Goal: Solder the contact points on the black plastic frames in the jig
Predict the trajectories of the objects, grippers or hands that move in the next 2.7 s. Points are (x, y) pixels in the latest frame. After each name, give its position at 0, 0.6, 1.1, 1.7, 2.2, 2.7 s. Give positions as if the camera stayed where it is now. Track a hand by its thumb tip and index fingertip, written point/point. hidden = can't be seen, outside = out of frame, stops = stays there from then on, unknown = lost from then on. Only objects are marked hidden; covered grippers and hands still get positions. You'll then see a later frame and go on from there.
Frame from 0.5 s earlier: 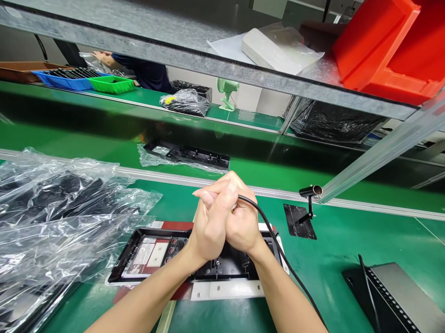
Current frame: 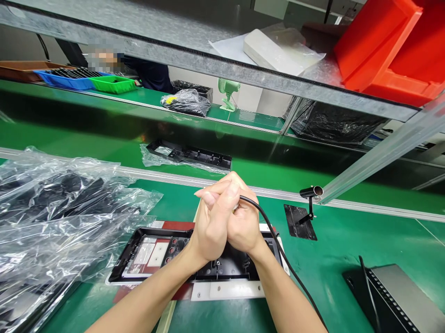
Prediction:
left hand: (236, 183)/(254, 211) (237, 183)/(256, 208) (236, 184)/(253, 212) (237, 183)/(251, 214) (236, 184)/(245, 212) (236, 185)/(247, 213)
right hand: (207, 196)/(197, 200) (210, 195)/(203, 207) (209, 196)/(203, 206) (210, 196)/(202, 204) (211, 196)/(204, 214) (208, 198)/(199, 204)

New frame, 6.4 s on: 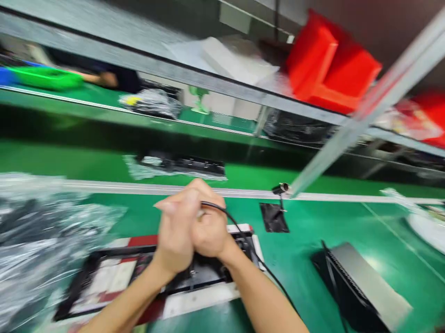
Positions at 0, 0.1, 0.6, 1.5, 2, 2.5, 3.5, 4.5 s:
yellow-handled soldering iron: (199, 216) (192, 215) (196, 214) (184, 212) (174, 233) (169, 237) (166, 239) (164, 241)
left hand: (203, 193)/(209, 202) (181, 192)/(192, 216) (188, 191)/(200, 217) (159, 207)/(189, 215) (170, 252)/(155, 269) (174, 260)/(159, 271) stops
right hand: (174, 206)/(167, 200) (156, 203)/(143, 210) (159, 205)/(150, 211) (174, 198)/(157, 193) (185, 191)/(187, 218) (183, 193)/(185, 223) (179, 195)/(184, 225) (173, 200)/(184, 229)

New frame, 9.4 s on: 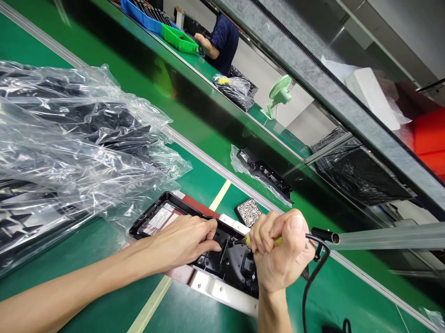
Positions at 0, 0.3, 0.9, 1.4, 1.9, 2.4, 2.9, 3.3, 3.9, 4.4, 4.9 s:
yellow-handled soldering iron: (261, 240) (261, 240) (256, 238) (263, 241) (261, 240) (259, 241) (266, 236) (283, 241) (325, 247) (335, 260) (282, 246)
left hand: (219, 243)/(205, 243) (218, 243)/(204, 243) (226, 249)/(208, 241) (219, 243)/(204, 242) (219, 242)/(205, 243) (220, 243)/(205, 243) (219, 242)/(205, 243) (218, 241)/(203, 244) (218, 240)/(203, 242) (215, 241)/(201, 243) (214, 242)/(202, 243)
right hand: (293, 210)/(280, 241) (293, 208)/(279, 242) (283, 217)/(275, 237) (292, 210)/(278, 240) (290, 208)/(278, 239) (289, 207)/(276, 239) (284, 208)/(280, 232) (323, 211)/(310, 241) (366, 235)/(362, 261) (402, 251)/(386, 276) (325, 226)/(310, 255)

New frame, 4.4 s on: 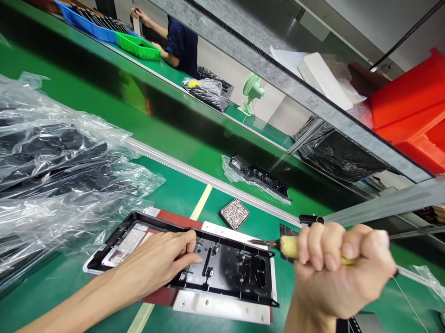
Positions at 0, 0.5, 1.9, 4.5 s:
yellow-handled soldering iron: (306, 249) (245, 245) (208, 246) (342, 228)
right hand: (362, 227)/(350, 255) (290, 216)/(280, 250) (244, 213)/(241, 246) (360, 222)/(350, 219)

